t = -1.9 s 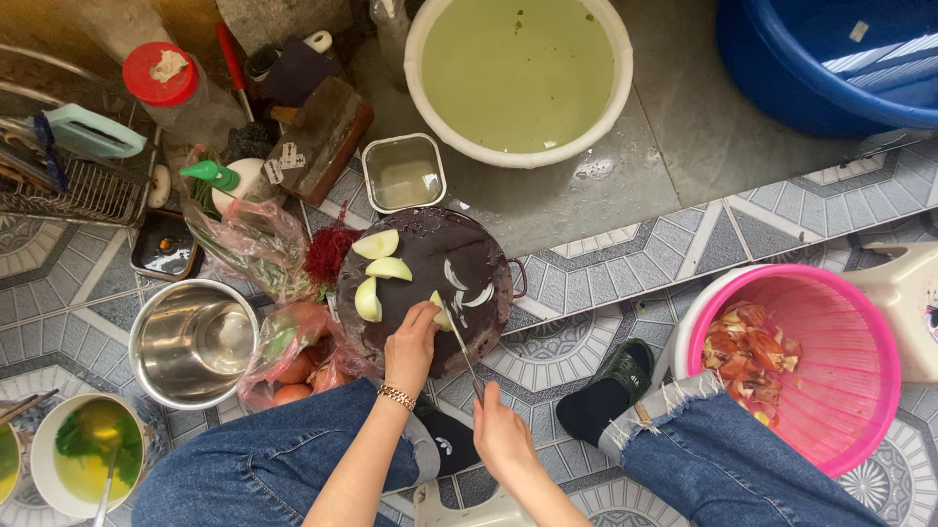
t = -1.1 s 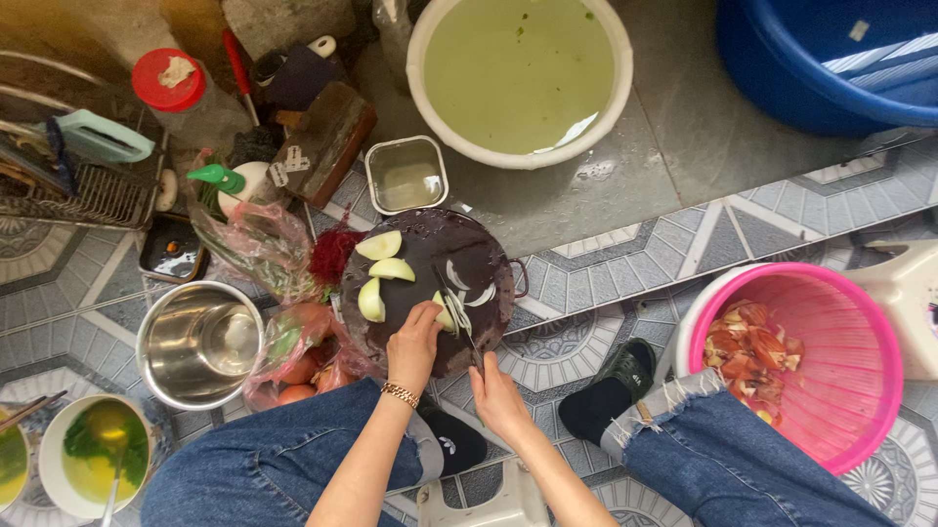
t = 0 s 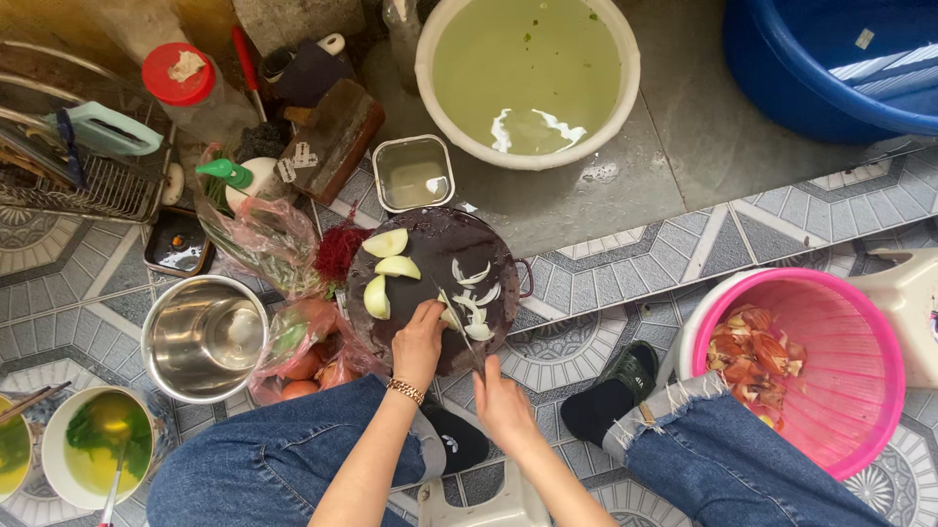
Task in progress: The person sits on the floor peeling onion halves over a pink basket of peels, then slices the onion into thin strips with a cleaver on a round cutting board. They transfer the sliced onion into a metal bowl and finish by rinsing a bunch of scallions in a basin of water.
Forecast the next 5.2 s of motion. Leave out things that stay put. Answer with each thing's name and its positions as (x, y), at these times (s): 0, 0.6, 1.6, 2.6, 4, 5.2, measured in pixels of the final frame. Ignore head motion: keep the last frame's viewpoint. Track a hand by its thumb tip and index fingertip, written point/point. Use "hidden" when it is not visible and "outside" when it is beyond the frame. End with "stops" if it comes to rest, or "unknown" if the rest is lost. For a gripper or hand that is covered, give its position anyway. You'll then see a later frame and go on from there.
left hand: (447, 316)/(444, 303) (444, 313)/(445, 298) (448, 295)/(437, 298) stops
right hand: (474, 371)/(490, 364) (464, 355)/(478, 341) (467, 361)/(483, 360) (467, 362)/(484, 353) (463, 375)/(480, 368) (467, 373)/(483, 367)

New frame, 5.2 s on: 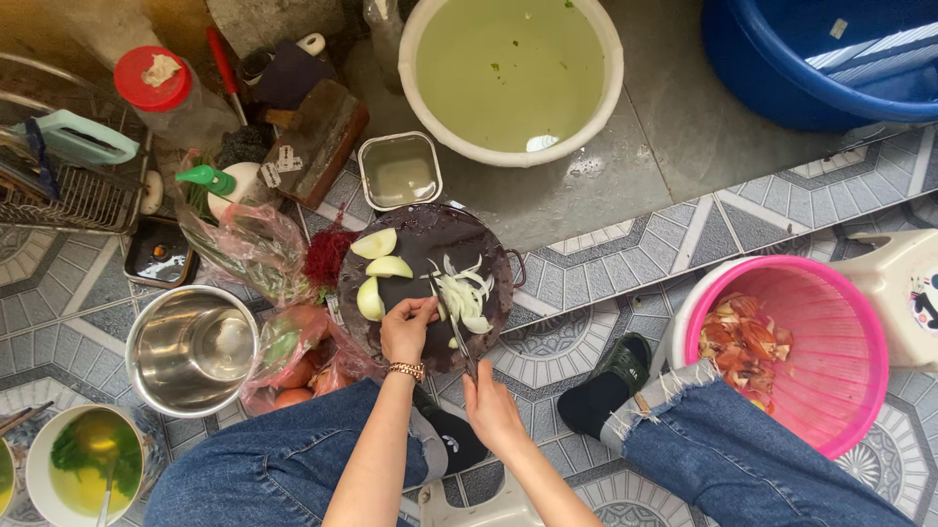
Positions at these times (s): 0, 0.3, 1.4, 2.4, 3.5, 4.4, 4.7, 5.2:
cleaver: (456, 329) (453, 329) (475, 321) (485, 333) (467, 322) (461, 330) (461, 343) (460, 348)
peeled onion wedge: (388, 266) (388, 266) (388, 266) (388, 266) (395, 266) (422, 317) (431, 315) (433, 316)
left hand: (437, 291)/(434, 297) (437, 290)/(437, 295) (461, 305)/(430, 273) (471, 310)/(471, 271) (389, 270)/(402, 247) (435, 302)/(408, 308) (431, 319)/(428, 300) (432, 319)/(430, 302)
right hand: (463, 373)/(478, 366) (461, 373)/(476, 368) (480, 355)/(497, 340) (483, 350)/(475, 356) (481, 368)/(481, 367) (472, 374)/(478, 366) (472, 378)/(484, 366) (480, 394)/(492, 385)

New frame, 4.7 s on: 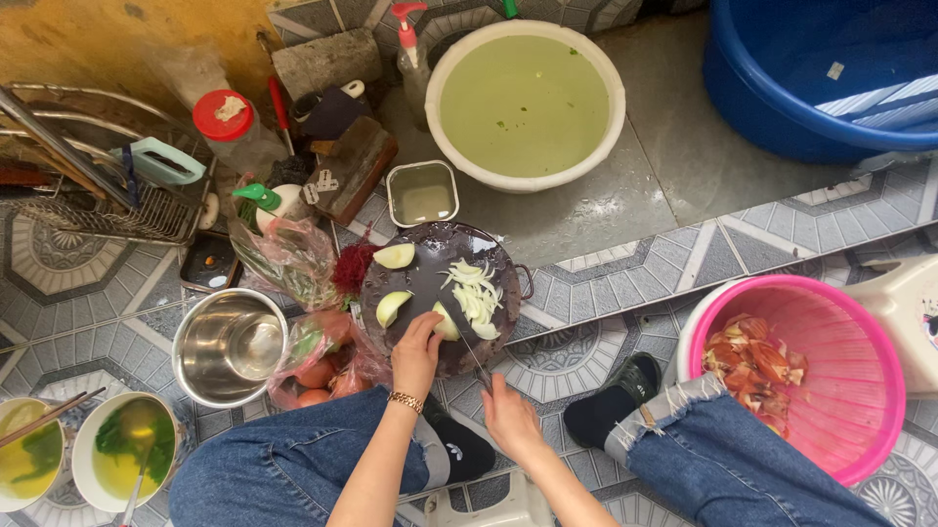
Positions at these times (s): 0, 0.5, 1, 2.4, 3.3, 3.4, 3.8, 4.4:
left hand: (443, 325)/(441, 307) (445, 326)/(443, 311) (444, 328)/(444, 312) (447, 328)/(446, 312) (453, 308)/(445, 307) (451, 318)/(430, 309) (429, 330)/(427, 327) (445, 336)/(443, 314)
right hand: (482, 388)/(493, 377) (489, 404)/(501, 397) (488, 402)/(501, 392) (486, 391)/(498, 384) (474, 371)/(481, 377) (476, 374)/(485, 381) (484, 381)/(496, 377) (488, 396)/(500, 391)

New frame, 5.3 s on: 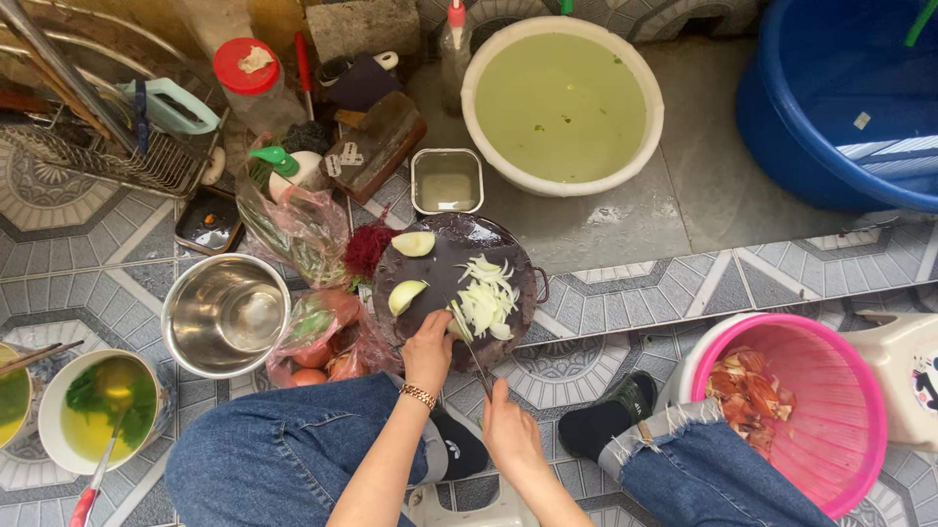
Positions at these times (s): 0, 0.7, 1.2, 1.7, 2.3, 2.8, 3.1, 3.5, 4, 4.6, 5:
cleaver: (472, 353) (475, 344) (473, 340) (472, 350) (472, 338) (471, 328) (475, 327) (476, 330) (474, 340) (475, 351) (468, 323)
right hand: (485, 398)/(498, 392) (483, 380)/(495, 375) (480, 379)/(493, 372) (483, 390)/(496, 382) (478, 373)/(494, 362) (473, 362)/(487, 355) (474, 359)/(481, 367) (481, 367)/(488, 376) (480, 380)/(493, 378) (489, 398)/(501, 393) (475, 362)/(489, 356)

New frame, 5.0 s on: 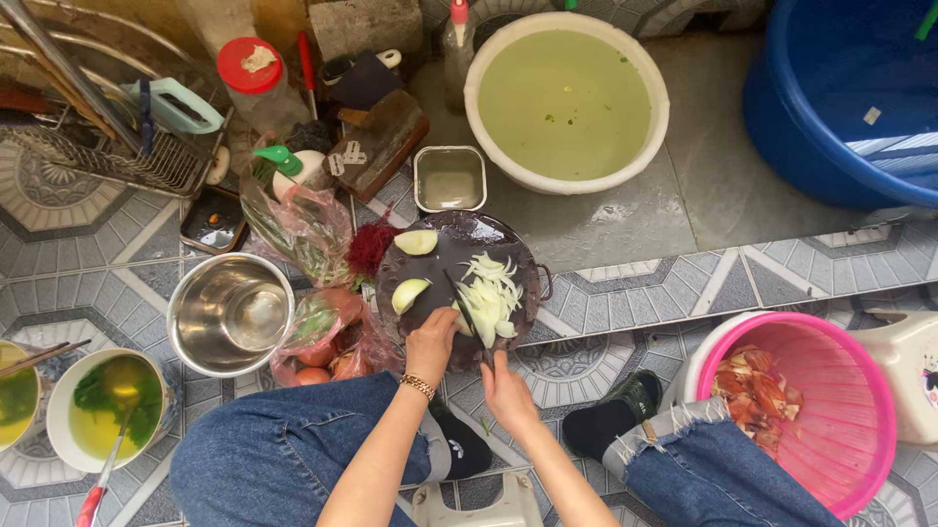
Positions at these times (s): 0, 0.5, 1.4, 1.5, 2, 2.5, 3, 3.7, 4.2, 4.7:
cleaver: (472, 322) (476, 344) (471, 327) (477, 345) (470, 328) (469, 318) (474, 343) (477, 341) (482, 336) (480, 332)
right hand: (478, 361)/(493, 355) (484, 382)/(496, 375) (484, 373)/(498, 366) (487, 384)/(501, 379) (483, 373)/(497, 363) (472, 357)/(485, 351) (481, 380)/(494, 375) (482, 375)/(497, 370) (480, 374)/(487, 381) (482, 374)/(491, 383)

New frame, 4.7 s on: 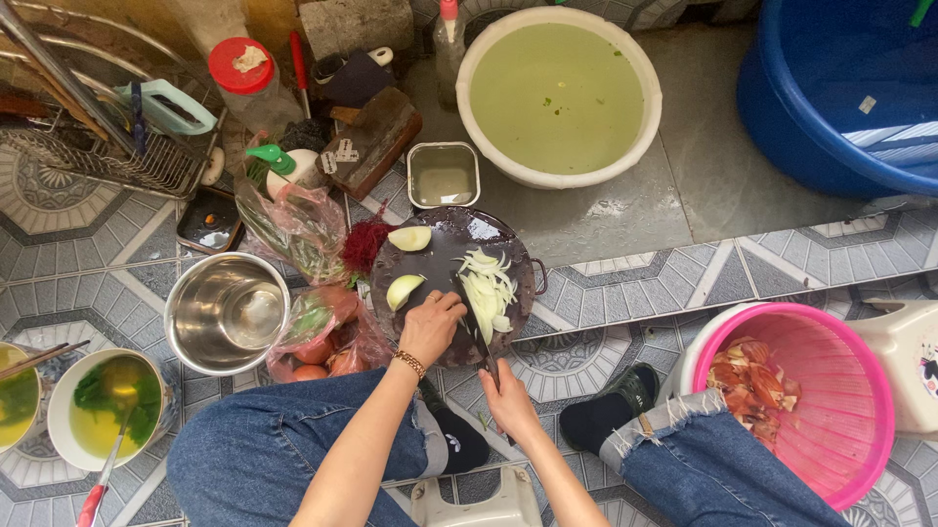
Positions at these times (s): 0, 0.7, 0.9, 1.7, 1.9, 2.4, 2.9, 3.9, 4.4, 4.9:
cleaver: (476, 328) (464, 334) (464, 344) (466, 342) (464, 336) (479, 322) (480, 334) (478, 342) (478, 327) (481, 313)
left hand: (455, 315)/(464, 309) (452, 305)/(450, 306) (452, 304)/(451, 306) (453, 304)/(452, 305) (453, 303)/(453, 302) (451, 283)/(443, 272) (478, 305)/(457, 296) (463, 280)/(461, 276) (427, 263)/(426, 259) (448, 276)/(449, 272)
right hand: (478, 370)/(487, 378) (471, 377)/(483, 381) (468, 382)/(482, 378) (475, 389)/(489, 386) (469, 379)/(484, 377) (486, 358)/(505, 348) (488, 370)/(506, 362) (506, 398)/(518, 391) (491, 363)/(496, 370) (491, 346)/(502, 339)

